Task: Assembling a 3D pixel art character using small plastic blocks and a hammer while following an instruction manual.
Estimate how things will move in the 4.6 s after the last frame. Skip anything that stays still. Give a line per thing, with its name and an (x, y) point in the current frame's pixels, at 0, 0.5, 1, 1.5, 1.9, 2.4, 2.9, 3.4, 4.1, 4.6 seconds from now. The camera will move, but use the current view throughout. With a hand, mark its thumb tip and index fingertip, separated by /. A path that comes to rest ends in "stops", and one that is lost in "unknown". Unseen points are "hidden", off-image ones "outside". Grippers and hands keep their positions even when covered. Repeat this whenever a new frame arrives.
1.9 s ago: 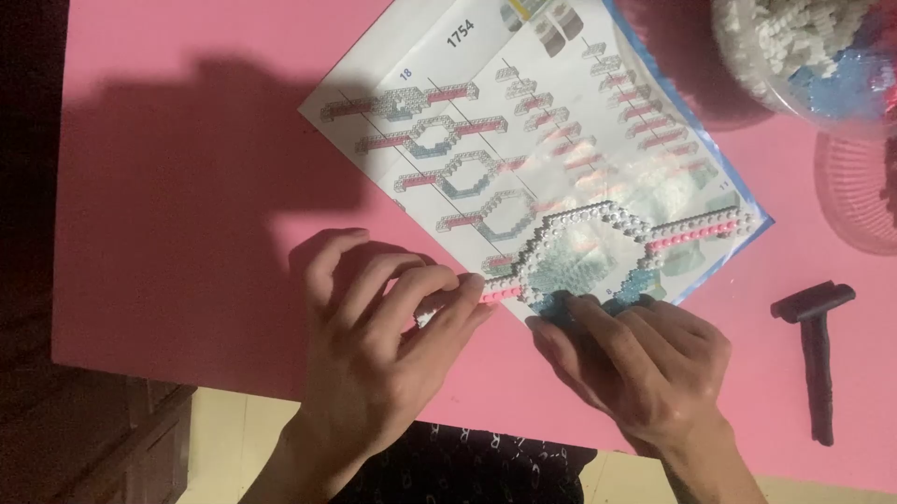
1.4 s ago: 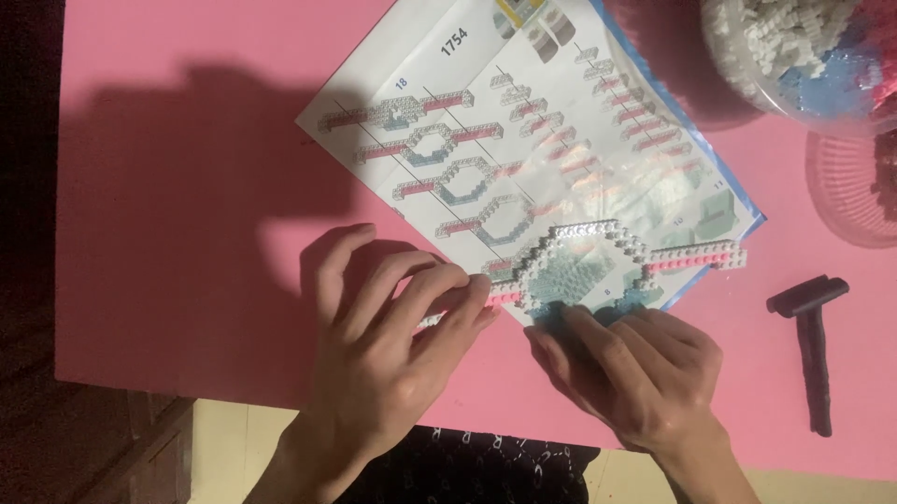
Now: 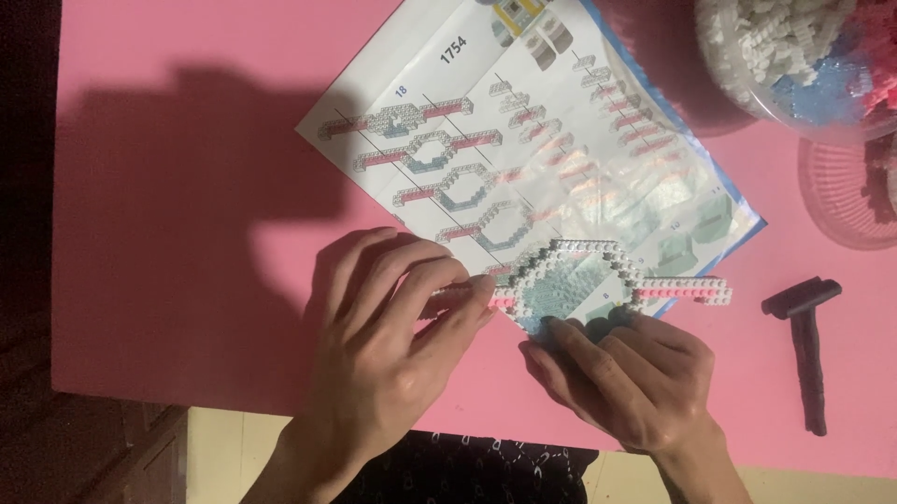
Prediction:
white and pink block strip: (467, 298) (468, 295) (469, 294) (469, 296) (467, 297) (466, 301) (474, 291) (477, 292) (482, 297) (488, 307)
left hand: (488, 270)/(489, 280) (489, 274)/(492, 277) (488, 264)/(495, 275) (494, 278)/(499, 264) (498, 285)/(494, 274) (492, 281)/(492, 284) (490, 264)/(501, 275) (489, 258)/(503, 276) (495, 275)/(492, 287) (502, 290)/(505, 286)

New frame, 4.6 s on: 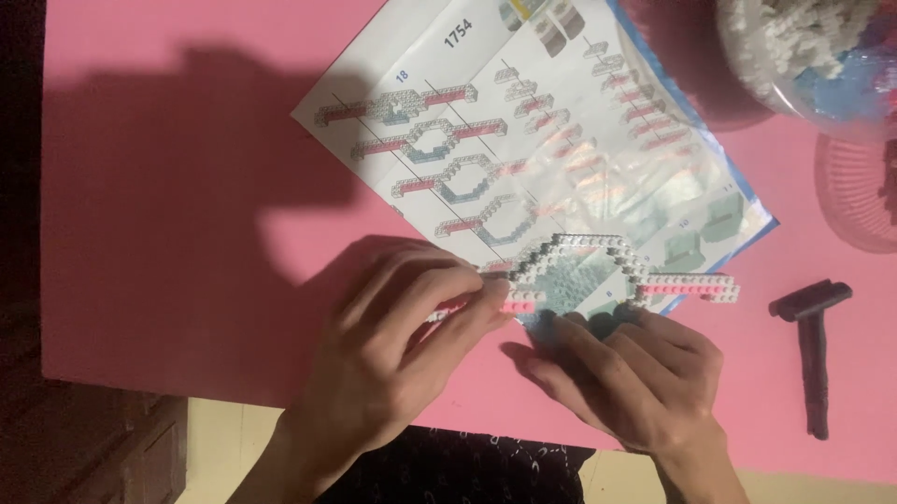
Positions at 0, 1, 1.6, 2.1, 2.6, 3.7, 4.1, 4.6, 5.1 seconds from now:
white and blue block ring with arm: (580, 286) (575, 313) (618, 326) (616, 355) (601, 361) (583, 383) (590, 380) (588, 402) (573, 394)
white and pink block strip: (485, 304) (460, 279) (422, 263) stops
left hand: (499, 287)/(503, 283) (467, 274)/(439, 280) (561, 339)/(562, 311) (560, 338)/(569, 314) (549, 336)/(558, 319) (549, 352)/(553, 336) (558, 360)/(566, 337) (544, 342)/(558, 321) (470, 341)/(465, 309)
right hand: (515, 357)/(556, 326) (554, 310)/(557, 246) (607, 318)/(598, 299) (591, 321)/(578, 328) (577, 325)/(582, 336) (586, 339)/(569, 340) (570, 331)/(568, 332) (571, 381)/(555, 327) (728, 157)/(775, 147)

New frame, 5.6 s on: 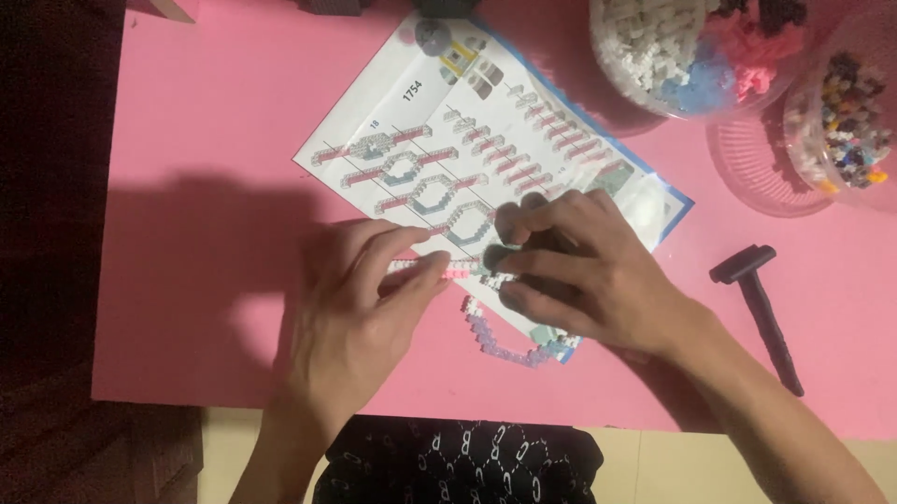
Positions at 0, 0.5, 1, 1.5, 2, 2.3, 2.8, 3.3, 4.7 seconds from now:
white and blue block ring with arm: (519, 319) (516, 287) (514, 275) (512, 279) (510, 282) (503, 280) (497, 277) (504, 285) (509, 283)
white and pink block strip: (429, 267) (438, 276) (439, 278) (439, 280) (440, 281) (435, 278) (431, 279) (429, 281) (417, 289)
left hand: (446, 269)/(442, 260) (459, 256)/(461, 257) (466, 255)/(456, 254) (471, 264)/(450, 255) (464, 262)/(447, 259) (454, 254)/(437, 263) (451, 259)/(434, 262) (461, 263)/(440, 266) (453, 272)/(407, 240)
right hand: (506, 294)/(494, 262) (499, 271)/(481, 251) (502, 265)/(483, 254) (498, 273)/(481, 256) (495, 278)/(478, 256) (492, 274)/(475, 258) (490, 270)/(468, 244) (498, 299)/(525, 268) (489, 340)/(495, 321)

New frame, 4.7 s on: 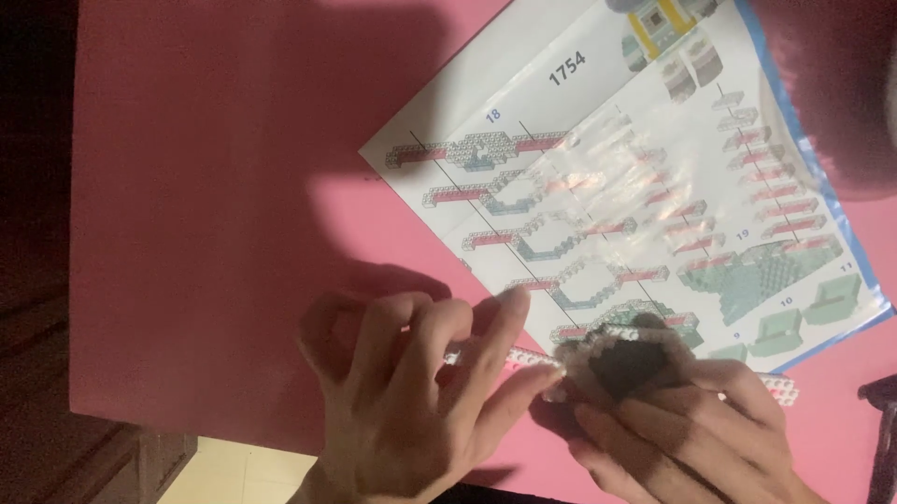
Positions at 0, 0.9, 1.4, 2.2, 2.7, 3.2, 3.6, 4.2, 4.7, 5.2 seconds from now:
white and blue block ring with arm: (631, 372) (645, 390) (643, 380) (643, 378) (644, 379) (647, 367) (648, 363) (645, 363) (644, 358) (640, 354)
white and pink block strip: (507, 358) (538, 371) (545, 370) (545, 370) (545, 370) (529, 377) (522, 374) stops
left hand: (565, 353)/(514, 299) (593, 405)/(551, 315) (492, 389)/(564, 308) (499, 375)/(563, 301) (522, 406)/(570, 310) (541, 370)/(557, 363) (525, 365)/(548, 363) (571, 503)/(541, 362) (562, 444)/(543, 359) (554, 423)/(534, 359)
right hand: (580, 430)/(594, 409) outside/(638, 459) (595, 441)/(577, 402) (586, 425)/(571, 391) (576, 448)/(580, 390) (553, 416)/(587, 391) (564, 412)/(594, 393) (561, 413)/(596, 395) (550, 392)/(577, 394) (542, 388)/(578, 396)

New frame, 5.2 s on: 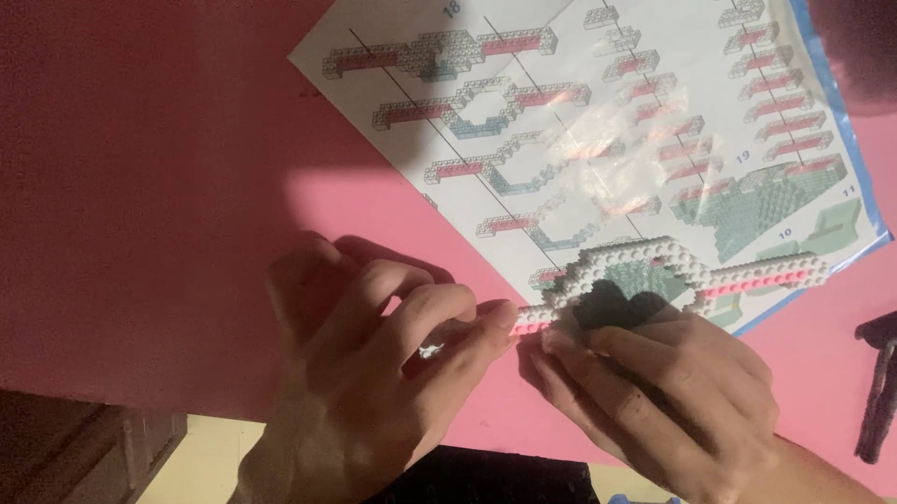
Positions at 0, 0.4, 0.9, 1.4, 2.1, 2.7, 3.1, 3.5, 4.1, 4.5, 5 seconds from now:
white and blue block ring with arm: (628, 295) (623, 294) (622, 292) (621, 292) (620, 292) (621, 292) (620, 289) (624, 285) (675, 361) (661, 355) (643, 364)
white and pink block strip: (489, 329) (484, 328) (483, 327) (480, 329) (480, 327) (481, 328) (481, 330) (481, 334) (495, 369) (499, 365) (496, 373)
left hand: (530, 374)/(508, 306) (526, 347)/(504, 303) (499, 291)/(497, 303) (520, 449)/(502, 309) (530, 377)/(495, 309) (511, 309)/(497, 304) (510, 301)/(497, 307) (514, 303)/(498, 313) (532, 376)/(563, 384) (543, 391)/(565, 397) (538, 429)/(541, 411)
right hand: (521, 343)/(561, 348) (522, 337)/(552, 346) (519, 340)/(550, 342) (520, 334)/(550, 341) (521, 338)/(547, 345) (518, 336)/(547, 343) (515, 339)/(545, 339) (517, 343)/(551, 342) (583, 480)/(642, 426) outside outside

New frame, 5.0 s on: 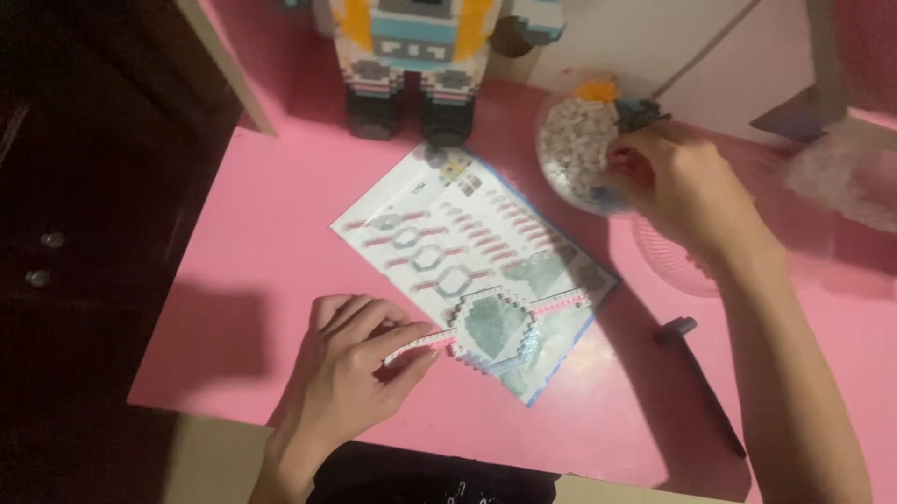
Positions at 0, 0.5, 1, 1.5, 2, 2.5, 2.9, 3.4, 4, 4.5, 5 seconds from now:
small pink block: hidden hidden hidden (634, 142) (498, 250) (398, 255) (385, 260) (398, 263) stops
small pink block: hidden hidden hidden hidden hidden hidden (644, 176) (656, 201) (689, 191) (431, 256) (425, 253)
left hand: (436, 351)/(435, 337) (432, 348)/(428, 337) (429, 350)/(425, 338) (425, 347)/(413, 308) (528, 319)/(504, 217) (403, 266)/(399, 253) (385, 264)/(385, 251) (388, 265)/(397, 274) (354, 311)/(329, 284) (341, 299)/(327, 280) (343, 298)/(327, 279)
right hand: (603, 182)/(620, 158) (620, 162)/(630, 153) (637, 150)/(637, 146) (649, 123)/(638, 140) (516, 247)/(502, 248) (697, 180)/(682, 170) (656, 181)/(653, 167) (661, 201)/(678, 191) (682, 192)/(685, 179) (423, 268)/(432, 252) (495, 273)/(497, 257)

